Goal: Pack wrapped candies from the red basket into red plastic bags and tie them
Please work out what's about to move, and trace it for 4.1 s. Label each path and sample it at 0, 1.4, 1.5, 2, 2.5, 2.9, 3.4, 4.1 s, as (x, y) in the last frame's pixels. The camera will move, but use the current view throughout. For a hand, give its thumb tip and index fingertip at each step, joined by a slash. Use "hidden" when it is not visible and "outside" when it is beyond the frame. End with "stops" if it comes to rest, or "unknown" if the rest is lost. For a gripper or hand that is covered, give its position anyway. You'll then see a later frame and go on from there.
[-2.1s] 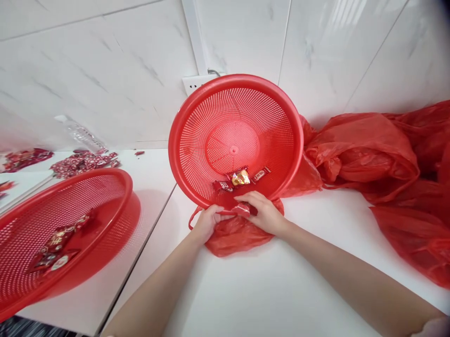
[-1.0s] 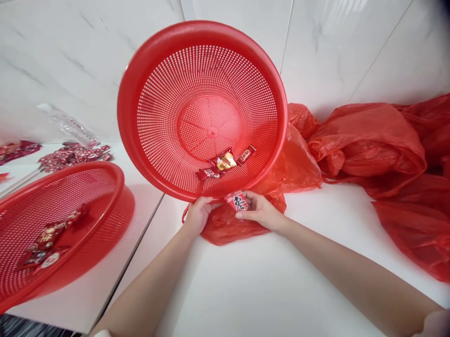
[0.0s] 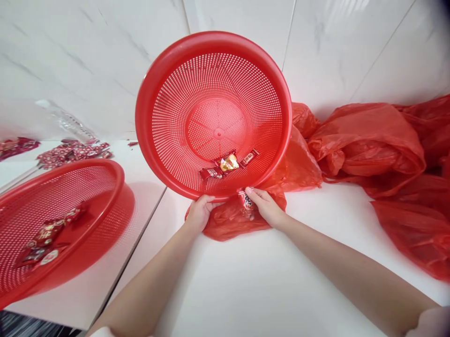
red perforated plastic basket: (214, 118) (225, 105) (236, 103) (241, 111) (226, 109) (234, 106) (247, 113) (226, 115)
red and white candy with black lettering: (245, 199) (235, 215) stops
slim red candy with white label: (249, 158) (249, 158) (249, 158) (250, 189) (243, 204) (247, 205) (251, 206) hidden
red candy with white print: (213, 172) (213, 172) (213, 172) (233, 195) (232, 198) (232, 201) (232, 205) (232, 205)
red and gold wrapped candy: (228, 163) (228, 163) (228, 163) (228, 163) (228, 163) (228, 163) (248, 182) (247, 194)
right hand: (245, 189)/(244, 202) (246, 198)/(245, 177) (246, 198)/(247, 175) (250, 192)/(243, 182) (243, 209)/(233, 199) (246, 198)/(243, 193) (252, 188)/(250, 178) (253, 184)/(249, 192)

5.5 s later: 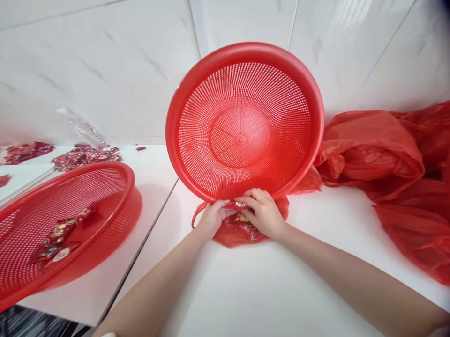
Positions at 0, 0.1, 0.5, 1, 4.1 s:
red perforated plastic basket: (244, 125) (240, 129) (213, 121) (202, 117) outside
dark red candy with round logo: (240, 203) (245, 203) (238, 207) (229, 212) hidden
left hand: (231, 201)/(236, 192) (228, 200)/(235, 193) (217, 192)/(221, 184) (205, 186)/(209, 182) (216, 197)/(216, 194)
right hand: (239, 208)/(235, 200) (242, 206)/(240, 205) (240, 213)/(232, 203) (255, 189)/(249, 180) (215, 224)/(209, 230)

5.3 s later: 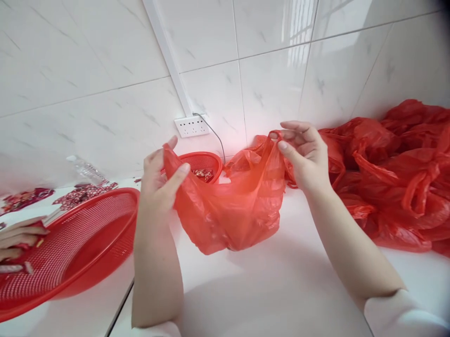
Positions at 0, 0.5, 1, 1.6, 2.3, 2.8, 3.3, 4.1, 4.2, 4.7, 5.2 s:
red plastic bag: (231, 211) (250, 200) (247, 195) (232, 196) (238, 217) (237, 223) (235, 223) (224, 198) (221, 200) (232, 215) (239, 205)
left hand: (189, 165)/(176, 142) (214, 183)/(208, 171) unknown
right hand: (280, 142)/(282, 121) (260, 163)/(265, 128) (264, 187)/(264, 185) (236, 176)/(232, 171) (230, 196)/(224, 192) (235, 186)/(233, 177) (251, 162)/(251, 163) (246, 186)/(252, 188) (247, 184)/(245, 177) (238, 202)/(222, 174) (243, 201)/(230, 184)

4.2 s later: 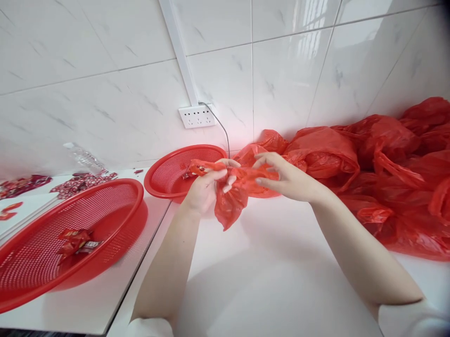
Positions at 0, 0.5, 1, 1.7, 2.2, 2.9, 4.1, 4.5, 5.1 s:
red plastic bag: (232, 197) (245, 214) (252, 203) (257, 213) (261, 225) (271, 223) hidden outside hidden
left hand: (227, 169)/(237, 168) (237, 171)/(247, 184) (236, 173)/(253, 179) (242, 186)/(257, 188) (241, 193)/(255, 196) (235, 202)/(244, 206) (234, 213)/(237, 217) stops
right hand: (259, 180)/(257, 172) (249, 199)/(232, 168) (254, 198)/(240, 180) (264, 203)/(268, 211) (268, 206)/(271, 213) (299, 190)/(296, 187) unknown

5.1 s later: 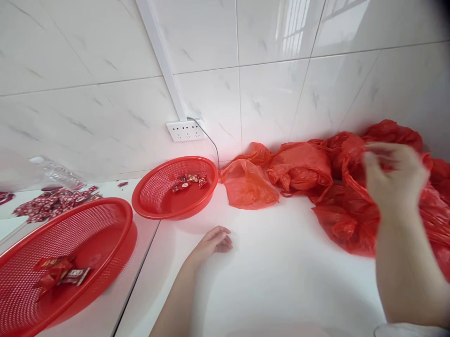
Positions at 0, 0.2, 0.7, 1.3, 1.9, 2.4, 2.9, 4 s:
red plastic bag: (249, 185) (249, 185) (242, 186) (241, 223) (229, 262) (228, 239) stops
left hand: (226, 232)/(229, 235) (228, 233)/(229, 237) (230, 236)/(231, 239) (238, 240)/(250, 233) (226, 266)/(226, 263) (194, 246)/(205, 238) unknown
right hand: (366, 155)/(365, 146) (258, 189)/(255, 189) (259, 194)/(249, 185) (264, 197)/(261, 191) (257, 226)/(240, 227) (263, 232)/(258, 231) (254, 234)/(246, 227) (255, 250)/(240, 215)

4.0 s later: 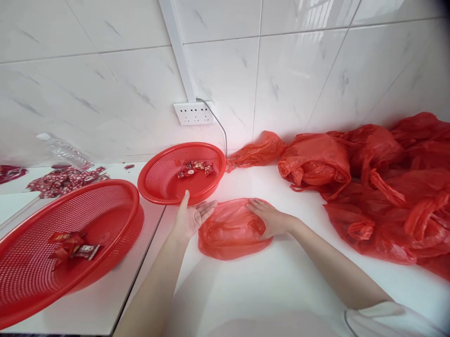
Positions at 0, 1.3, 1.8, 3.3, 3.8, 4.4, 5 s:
red perforated plastic basket: (182, 173) (214, 162) (208, 164) (226, 165) (214, 166) stops
red plastic bag: (234, 229) (247, 233) stops
red candy with white flower pattern: hidden (233, 205) (255, 190) (261, 213) stops
small red wrapped candy: hidden hidden (236, 189) (248, 206) (271, 202) (272, 201) (256, 191)
left hand: (191, 192)/(207, 197) (218, 214)/(220, 204) (215, 212)/(218, 205) (220, 216)/(221, 209) (215, 213)/(219, 207) stops
right hand: (261, 242)/(247, 205) (238, 215)/(231, 200) (256, 181)/(253, 185) (244, 211)/(244, 209) (262, 177)/(266, 201) (266, 177)/(267, 202) (252, 193)/(247, 185)

